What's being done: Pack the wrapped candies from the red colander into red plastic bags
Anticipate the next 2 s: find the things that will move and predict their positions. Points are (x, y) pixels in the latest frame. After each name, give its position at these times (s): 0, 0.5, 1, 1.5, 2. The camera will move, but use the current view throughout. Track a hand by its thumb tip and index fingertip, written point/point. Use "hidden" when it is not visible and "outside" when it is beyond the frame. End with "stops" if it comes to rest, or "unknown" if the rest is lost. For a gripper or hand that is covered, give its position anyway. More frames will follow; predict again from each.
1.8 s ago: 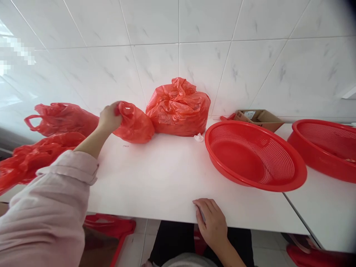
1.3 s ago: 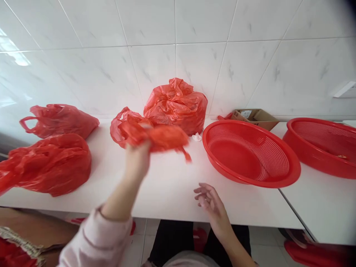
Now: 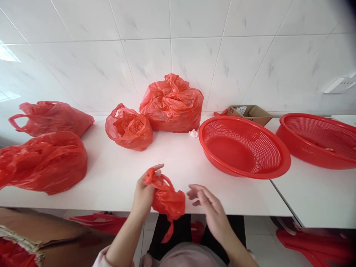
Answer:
small red plastic bag: (167, 199) (186, 189) (198, 187) (194, 181) (182, 169)
left hand: (163, 174)/(163, 167) (149, 169)/(154, 161) (179, 193)/(178, 179) (174, 181)/(175, 186) (177, 181)/(176, 186)
right hand: (198, 193)/(190, 189) (223, 186)/(220, 181) (221, 178)/(217, 176) (215, 182)/(214, 170) (186, 193)/(189, 175)

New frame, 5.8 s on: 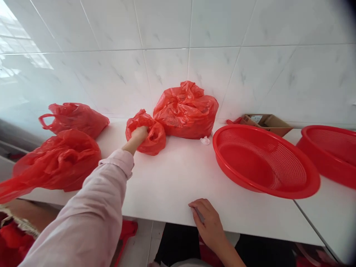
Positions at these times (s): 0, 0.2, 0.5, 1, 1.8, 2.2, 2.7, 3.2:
small red plastic bag: hidden (130, 101) (134, 115) (174, 164) (218, 199) (210, 195) (212, 197) (196, 177)
open red bag of spare bags: hidden (144, 121) (148, 134) (149, 137) stops
right hand: (196, 208)/(189, 207) (195, 209)/(189, 207) (196, 208)/(190, 208) (200, 201)/(199, 185) (237, 194)/(234, 196) (257, 199)/(253, 198) (244, 204)/(241, 198) (353, 173)/outside

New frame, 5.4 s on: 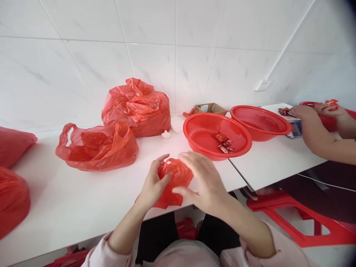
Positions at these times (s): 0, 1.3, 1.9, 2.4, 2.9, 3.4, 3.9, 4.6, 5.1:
small red plastic bag: (171, 182) (174, 181) (168, 173) (178, 175) (189, 209) (188, 201) (181, 187) (174, 184) (171, 190)
oblong red candy with white label: (224, 150) (224, 150) (224, 150) (224, 150) (213, 151) (198, 152) (183, 169) (173, 166) (173, 166)
dark red and black wrapped candy: (228, 145) (228, 145) (228, 145) (228, 145) (228, 145) (228, 145) (228, 145) (213, 151) (169, 175)
left hand: (169, 172)/(168, 156) (145, 179)/(150, 183) (138, 175)/(145, 166) (145, 185)/(155, 175) (154, 183)/(162, 173) (156, 181)/(161, 168) (158, 181)/(160, 164) (152, 181)/(149, 165) (149, 189)/(149, 174)
right hand: (180, 179)/(180, 155) (189, 185)/(183, 171) (193, 186)/(179, 170) (216, 143)/(213, 139) unknown

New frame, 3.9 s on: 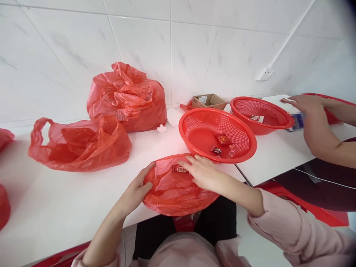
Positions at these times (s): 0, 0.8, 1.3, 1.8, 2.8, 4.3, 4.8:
small red plastic bag: (178, 187) (170, 185) (167, 191) (168, 184) (164, 183) (162, 191) (155, 193)
oblong red candy with white label: (180, 169) (168, 168) (168, 168) (168, 168) (168, 168) hidden hidden
dark red and black wrapped candy: (217, 151) (212, 147) (163, 179) (156, 184) stops
small red wrapped candy: (231, 147) (231, 147) (231, 147) (214, 153) (167, 178) hidden hidden
square red candy packet with gold print: (224, 139) (224, 139) (224, 139) (224, 139) hidden (167, 180) (171, 184)
left hand: (153, 182)/(154, 163) (146, 184)/(142, 165) (142, 191)/(143, 174) (140, 187)/(133, 166) (135, 184)/(129, 168) (130, 196)/(129, 197) (103, 206)/(99, 195)
right hand: (196, 172)/(178, 163) (216, 153)/(210, 150) (169, 180)/(162, 162) (221, 159)/(218, 157) unknown

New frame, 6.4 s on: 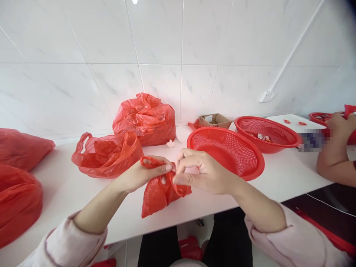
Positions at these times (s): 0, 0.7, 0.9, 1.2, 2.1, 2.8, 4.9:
small red plastic bag: (162, 190) (167, 203) (163, 203) (161, 203) (172, 215) (177, 214) hidden
left hand: (173, 166)/(172, 175) (159, 178)/(170, 167) (139, 188)/(148, 182) (132, 204)/(135, 218) (170, 183)/(176, 182) (172, 190)/(172, 188) unknown
right hand: (173, 171)/(178, 175) (178, 175)/(175, 179) (193, 185)/(196, 191) (197, 180)/(203, 186) (178, 174)/(179, 171) (178, 192)/(174, 182) (167, 220)/(164, 224)

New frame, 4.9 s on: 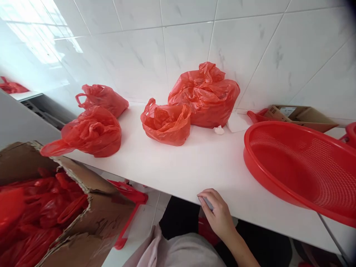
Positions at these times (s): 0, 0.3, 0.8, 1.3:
right hand: (202, 199)/(198, 200) (203, 198)/(198, 199) (243, 200)/(235, 190) (240, 204)/(231, 201)

